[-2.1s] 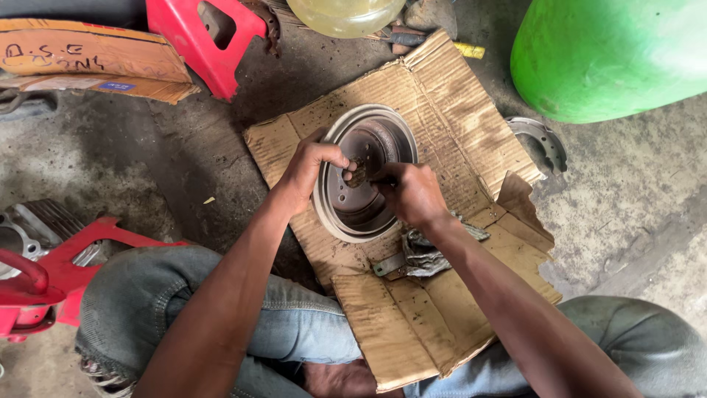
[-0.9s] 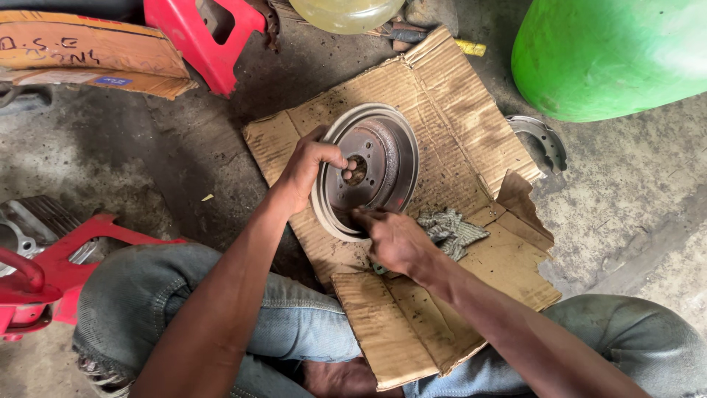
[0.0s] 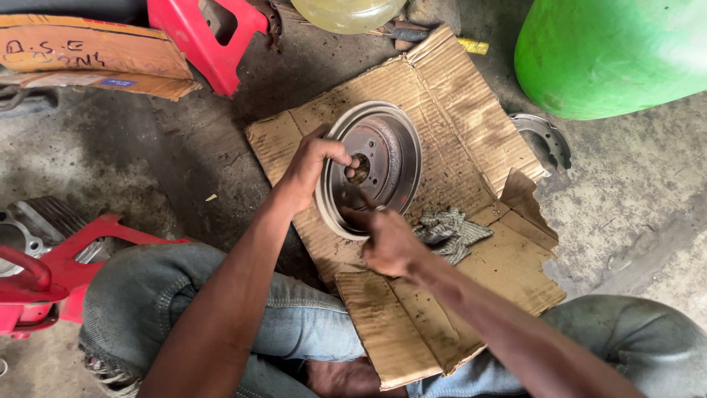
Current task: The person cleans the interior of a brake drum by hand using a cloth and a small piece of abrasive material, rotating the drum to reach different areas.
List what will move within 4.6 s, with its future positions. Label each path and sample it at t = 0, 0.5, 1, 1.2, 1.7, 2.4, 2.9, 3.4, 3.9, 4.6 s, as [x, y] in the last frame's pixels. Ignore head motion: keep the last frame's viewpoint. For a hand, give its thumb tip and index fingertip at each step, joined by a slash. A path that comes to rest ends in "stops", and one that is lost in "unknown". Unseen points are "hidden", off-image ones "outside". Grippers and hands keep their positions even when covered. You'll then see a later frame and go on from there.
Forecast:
small piece of dark sandpaper: [353, 202] [385, 205] [362, 215] [392, 189] [382, 207] [392, 191] [400, 174] [399, 187] [397, 189] [403, 211]
left hand: [342, 156]/[350, 147] [341, 153]/[353, 143] [343, 153]/[354, 142] [343, 154]/[350, 142] [345, 152]/[350, 143] [351, 153]/[351, 141] [351, 153]/[353, 141] [354, 152]/[356, 150] [353, 153]/[359, 142] [356, 149]/[365, 135]
right hand: [377, 216]/[355, 199] [388, 213]/[361, 188] [373, 242]/[333, 202] [393, 202]/[383, 183] [383, 230]/[361, 205] [400, 215]/[385, 198] [405, 201]/[406, 192] [411, 209]/[384, 189] [411, 208]/[381, 192] [391, 218]/[379, 207]

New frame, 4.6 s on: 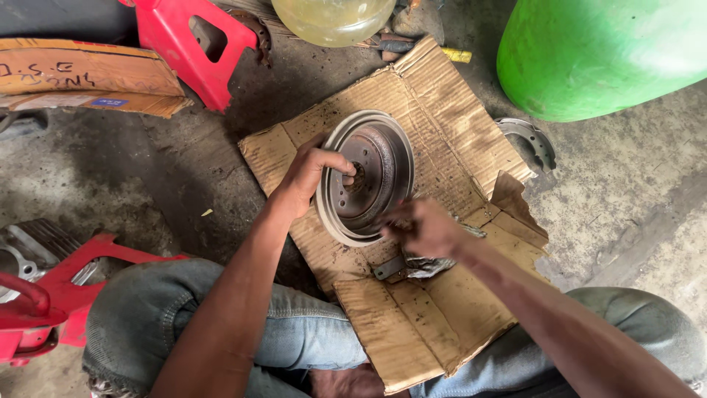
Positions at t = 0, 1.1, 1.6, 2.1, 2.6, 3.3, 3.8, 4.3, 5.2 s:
metal brake drum: [366, 178] [370, 144] [369, 177] [369, 180] [373, 178] [366, 176] stops
dirty striped cloth: [434, 261] [443, 237] [403, 127] [399, 153] [363, 188] [458, 246] stops
small piece of dark sandpaper: [391, 221] hidden hidden [449, 199] stops
flat metal scraper blade: [392, 266] [392, 266] [392, 266] [392, 266] [392, 266] [392, 266] [390, 273] [384, 275] [395, 205]
left hand: [342, 165]/[350, 151] [358, 162]/[351, 101] [361, 150]/[355, 138] [362, 143]/[357, 143] [346, 132]/[353, 143] [342, 161]/[343, 141] stops
right hand: [380, 229]/[368, 219] [433, 229]/[415, 199] [393, 158]/[389, 131] [381, 171]/[373, 150] [366, 163]/[354, 152] [411, 258]/[386, 248] [396, 255]/[393, 252] [392, 277]/[364, 268] [414, 199]/[397, 184]

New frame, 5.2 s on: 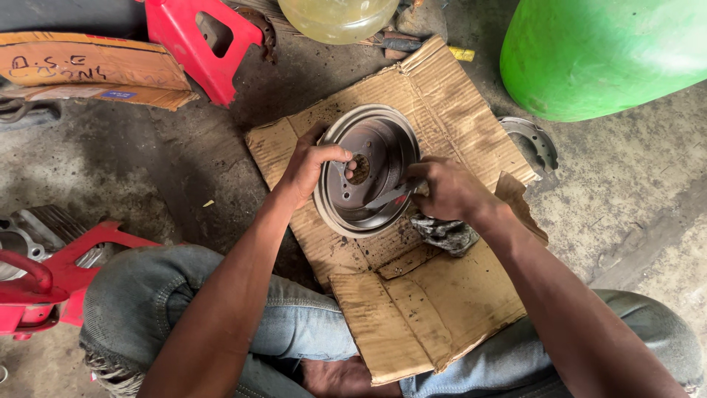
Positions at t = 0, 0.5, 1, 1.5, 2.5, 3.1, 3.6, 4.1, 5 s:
flat metal scraper blade: [391, 197] [387, 204] [390, 202] [394, 201] [435, 188] [452, 202] [457, 172] [384, 197] [524, 119]
right hand: [417, 197]/[400, 181] [414, 213]/[399, 201] [405, 217]/[408, 194] [405, 218]/[398, 207] [438, 231]/[453, 181] [450, 206]/[455, 204] [439, 210]/[458, 191] [393, 214]/[395, 203] [505, 141]/[515, 139]

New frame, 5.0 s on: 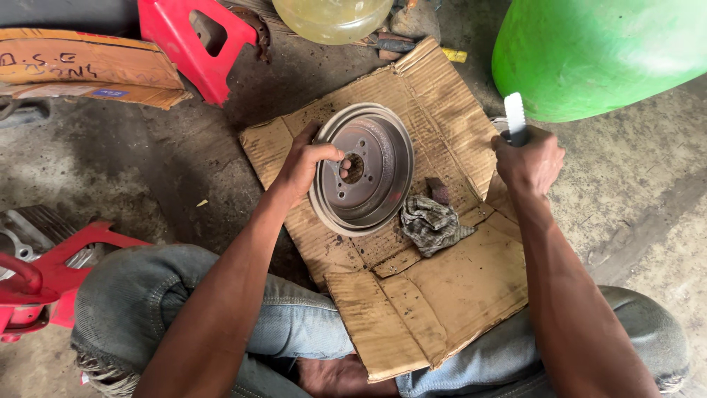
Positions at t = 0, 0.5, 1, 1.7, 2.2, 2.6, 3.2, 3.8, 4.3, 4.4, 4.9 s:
flat metal scraper blade: [516, 119] [405, 181] [374, 213] [375, 211] [350, 214] [385, 208] [378, 207] [367, 215] [359, 213] [381, 198] [355, 207]
left hand: [336, 151]/[340, 133] [335, 154]/[339, 135] [335, 159]/[341, 138] [333, 159]/[339, 138] [333, 159]/[341, 136] [337, 159]/[342, 138] [342, 155]/[345, 137] [332, 152]/[323, 111] [331, 174]/[343, 121] [335, 177]/[350, 123] [339, 188]/[360, 123]
right hand: [497, 141]/[507, 139] [407, 193]/[414, 188] [378, 217]/[387, 216] [369, 219]/[386, 219] [349, 217]/[354, 213] [380, 209]/[395, 215] [388, 202]/[406, 217] [373, 223]/[362, 218] [370, 216]/[358, 208] [372, 206]/[366, 199] [362, 213]/[353, 206]

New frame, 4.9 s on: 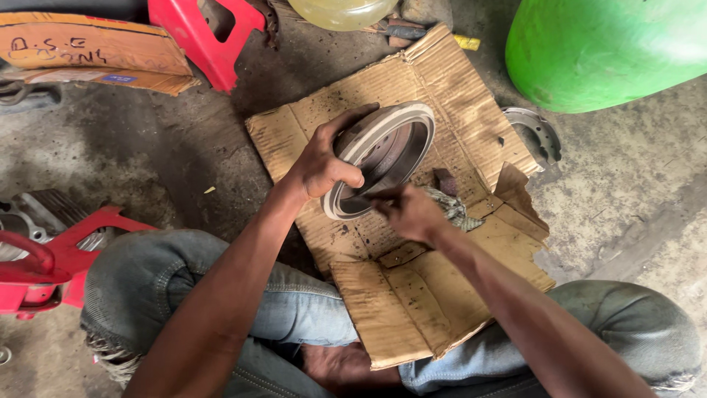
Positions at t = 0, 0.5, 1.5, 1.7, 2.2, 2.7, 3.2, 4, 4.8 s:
flat metal scraper blade: [367, 198] [364, 200] [366, 202] [387, 190] [387, 173] [366, 200] [369, 200] [394, 176] hidden
left hand: [352, 178]/[376, 112] [353, 180]/[376, 112] [374, 159]/[368, 112] [369, 158]/[363, 107] [368, 165]/[370, 114] [382, 142]/[388, 135] [387, 154]/[385, 133] [392, 161]/[392, 136] [402, 163]/[368, 121]
right hand: [374, 204]/[365, 197] [377, 208]/[370, 202] [380, 199]/[370, 196] [388, 191]/[373, 188] [393, 184]/[388, 178] [374, 205]/[361, 199] [372, 200]/[362, 202] [387, 186]/[390, 182] [376, 188]/[386, 198]

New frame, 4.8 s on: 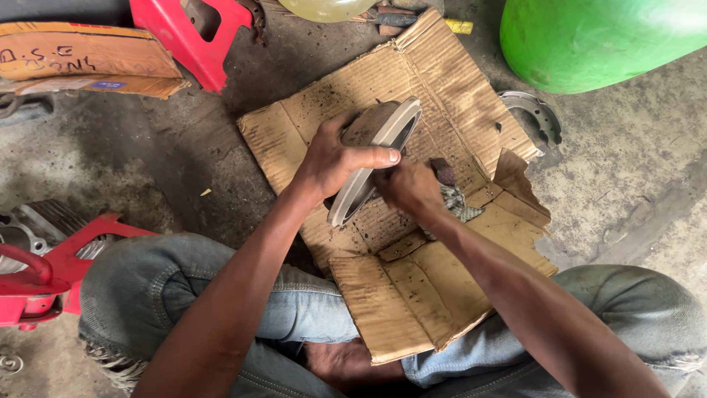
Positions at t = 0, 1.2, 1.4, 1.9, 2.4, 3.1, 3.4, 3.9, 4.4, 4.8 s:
metal brake drum: [371, 158] [371, 158] [371, 157] [371, 157] [373, 157] [368, 157] [366, 154] [369, 154] [369, 151] [359, 165]
flat metal scraper blade: hidden hidden hidden hidden hidden [375, 176] [363, 189] [368, 186] [373, 174] [364, 198]
left hand: [391, 156]/[357, 113] [387, 155]/[377, 117] [386, 157]/[381, 124] [387, 156]/[385, 123] [392, 154]/[378, 114] [377, 151]/[376, 124] [372, 148]/[370, 119] [376, 148]/[374, 119] [378, 143]/[374, 119] [386, 116]/[374, 129]
right hand: [370, 182]/[381, 191] [370, 182]/[381, 199] [371, 181]/[378, 195] [363, 186]/[376, 201] [366, 187]/[378, 200] [369, 180]/[380, 191] [361, 198]/[356, 194] [365, 194]/[359, 192] [376, 183]/[369, 180] [362, 203]/[355, 200]

